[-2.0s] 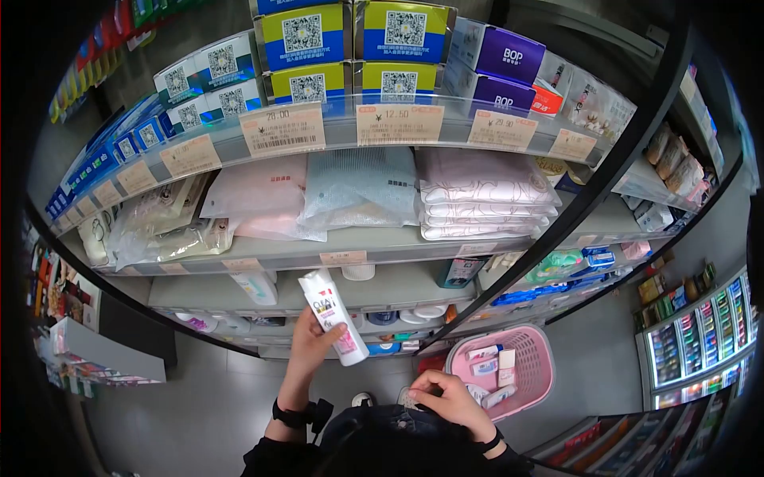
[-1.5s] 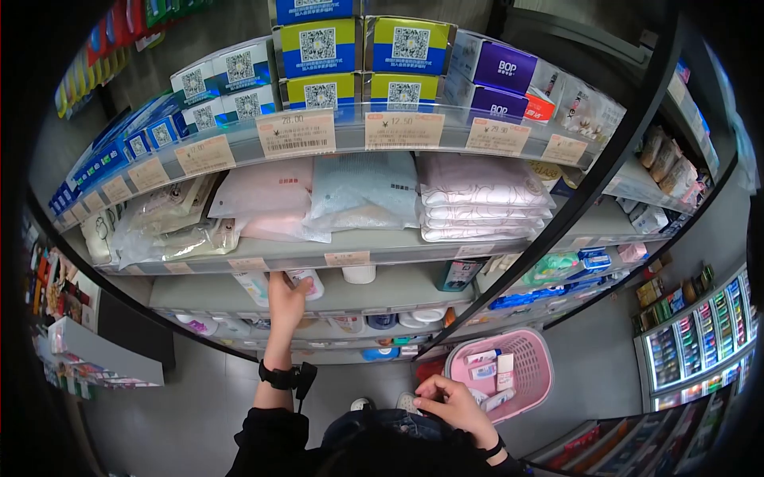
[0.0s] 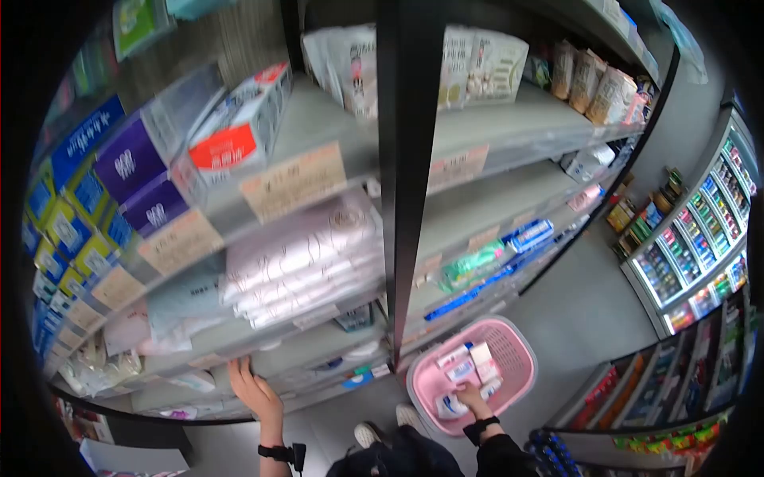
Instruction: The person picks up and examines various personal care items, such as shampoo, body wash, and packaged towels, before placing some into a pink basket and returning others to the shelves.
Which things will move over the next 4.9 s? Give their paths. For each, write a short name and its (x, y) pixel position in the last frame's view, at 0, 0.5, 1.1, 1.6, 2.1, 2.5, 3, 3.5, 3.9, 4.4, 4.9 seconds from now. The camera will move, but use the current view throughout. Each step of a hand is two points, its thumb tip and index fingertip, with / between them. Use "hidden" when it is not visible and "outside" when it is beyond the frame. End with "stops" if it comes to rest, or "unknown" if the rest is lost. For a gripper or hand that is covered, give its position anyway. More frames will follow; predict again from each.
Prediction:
white Dove pump bottle: (451, 405) (447, 399) (447, 389) (447, 378) (457, 385) (333, 419) (277, 449) (282, 453) outside outside (125, 419)
left hand: (256, 376)/(245, 359) (261, 376)/(251, 365) (262, 375)/(255, 367) (259, 376)/(253, 366) (302, 405)/(300, 391) (333, 454)/(324, 398) (286, 426)/(282, 394) (306, 454)/(301, 419) outside/(290, 451) outside/(230, 456) (140, 423)/(126, 404)
right hand: (451, 391)/(458, 384) (437, 397)/(441, 389) (433, 395)/(432, 390) (441, 391)/(449, 374) (477, 390)/(486, 372) (391, 424)/(392, 383) (322, 466)/(312, 421) (329, 460)/(321, 427) outside/(320, 461) outside/(270, 464) outside/(230, 469)

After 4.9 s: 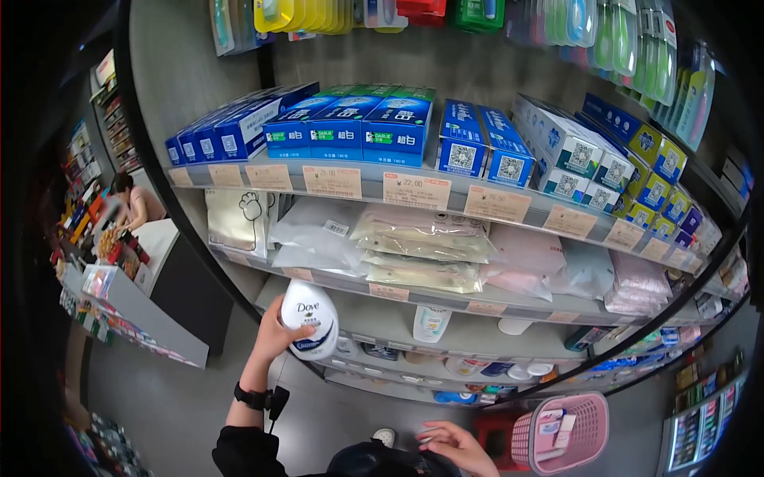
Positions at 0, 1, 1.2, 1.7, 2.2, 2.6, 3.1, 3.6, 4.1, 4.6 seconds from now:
white Dove pump bottle: (309, 318) (287, 284) (288, 284) hidden hidden hidden hidden hidden hidden hidden
left hand: (315, 332)/(301, 300) (296, 280)/(257, 257) (292, 276)/(262, 253) (289, 268)/(262, 252) (395, 360)/(398, 359) (516, 381)/(524, 371) (551, 368)/(559, 342) (553, 368)/(561, 342) stops
right hand: (432, 446)/(426, 426) (428, 435)/(428, 417) (427, 435)/(427, 417) (440, 435)/(442, 417) (475, 439)/(469, 433) (554, 432)/(549, 429) (560, 434)/(558, 436) (544, 438)/(539, 439) (551, 436)/(546, 435) (549, 438)/(548, 438)

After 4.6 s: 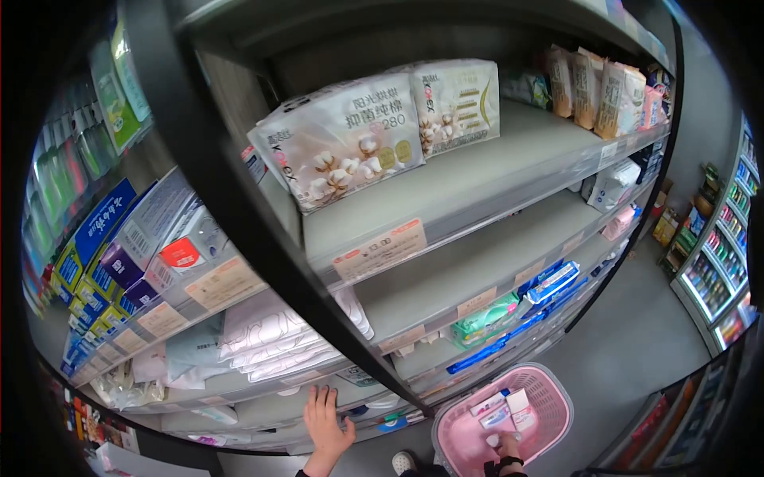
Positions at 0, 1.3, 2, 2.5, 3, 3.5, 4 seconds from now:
white Pantene bottle with gold cap: (495, 442) (302, 471) (304, 451) (248, 443) (308, 467) outside (202, 457)
left hand: (346, 420)/(333, 392) (268, 457)/(271, 434) (291, 456)/(286, 431) (249, 455)/(234, 432) outside/(281, 455) outside/(259, 466) (186, 468)/(180, 451)
right hand: (496, 432)/(496, 431) outside/(310, 469) outside/(310, 454) outside/(309, 462) outside/(316, 475) outside (212, 474)/(209, 456)

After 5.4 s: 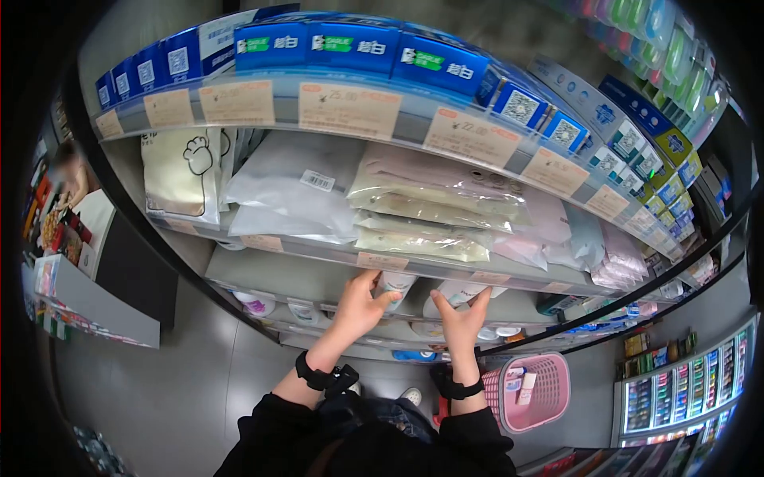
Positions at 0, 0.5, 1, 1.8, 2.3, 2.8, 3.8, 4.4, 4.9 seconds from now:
white Pantene bottle with gold cap: (393, 287) (407, 288) (409, 286) hidden hidden hidden hidden hidden hidden
Head & Shoulders bottle with blue cap and pink label: (512, 385) (512, 385) (512, 385) (512, 385) (512, 385) (512, 385) (499, 389) (519, 385) (570, 370)
white bottle with pale teal label: (455, 293) (450, 296) (452, 297) (408, 292) stops
left hand: (398, 295)/(391, 272) (416, 286)/(406, 268) (418, 279)/(411, 266) (384, 275)/(394, 273) (390, 298)/(373, 271) (424, 298)/(385, 278) (475, 353)/(476, 347) (503, 345)/(503, 341) (537, 357)/(540, 347)
right hand: (437, 292)/(474, 276) (439, 295)/(471, 278) (440, 296)/(474, 276) (398, 292)/(435, 270) (470, 334)/(484, 316) (556, 388)/(560, 383) (490, 389)/(489, 389) (513, 385)/(513, 382) (564, 385)/(561, 375)

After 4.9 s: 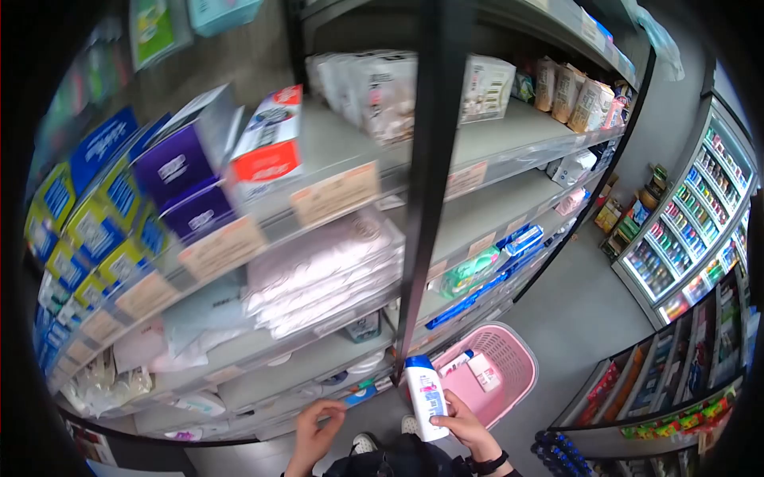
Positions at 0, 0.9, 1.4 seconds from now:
Head & Shoulders bottle with blue cap and pink label: (426, 398) (306, 432) (313, 365)
left hand: (338, 416)/(337, 403) (281, 437)/(269, 415) (269, 441)/(266, 426)
right hand: (430, 417)/(432, 399) (304, 449)/(295, 434) (305, 375)/(308, 346)

